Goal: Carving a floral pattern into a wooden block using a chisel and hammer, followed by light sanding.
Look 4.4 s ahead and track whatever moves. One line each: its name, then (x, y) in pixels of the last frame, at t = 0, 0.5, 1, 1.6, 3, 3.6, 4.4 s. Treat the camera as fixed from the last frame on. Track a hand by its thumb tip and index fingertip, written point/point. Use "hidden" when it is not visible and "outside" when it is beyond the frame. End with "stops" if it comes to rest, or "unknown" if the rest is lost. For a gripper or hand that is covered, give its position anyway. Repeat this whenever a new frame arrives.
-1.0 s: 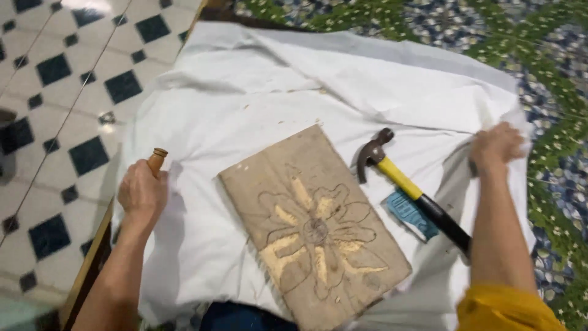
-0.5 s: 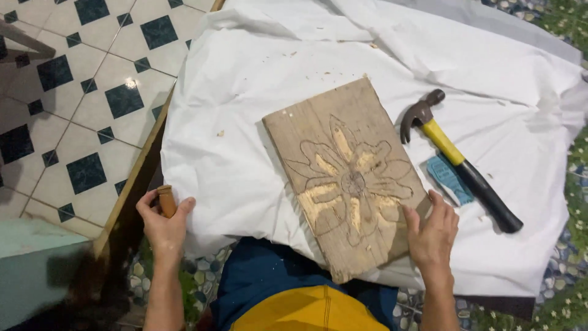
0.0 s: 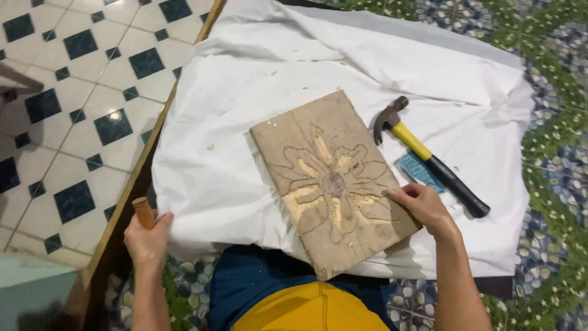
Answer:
wooden block with carved flower: (334, 183) (329, 184) (305, 183) (317, 171) (340, 148) stops
wooden-handled chisel: (146, 218) (117, 233) (234, 194) (240, 172) (320, 163) (311, 164) (299, 169)
claw hammer with yellow and black handle: (426, 156) (426, 156) (426, 156) (442, 147) (416, 233) (423, 233) (425, 234)
left hand: (169, 217)/(157, 216) (129, 234)/(114, 231) (260, 204)/(255, 192) (268, 188)/(264, 166) (341, 159)/(342, 157) (326, 149)/(325, 163) (307, 151)/(311, 169)
right hand: (388, 193)/(395, 199) (385, 218)/(382, 202) (356, 224)/(348, 210) (433, 145)/(442, 146) (411, 215)/(415, 220) (419, 215)/(423, 222) (421, 215)/(423, 220)

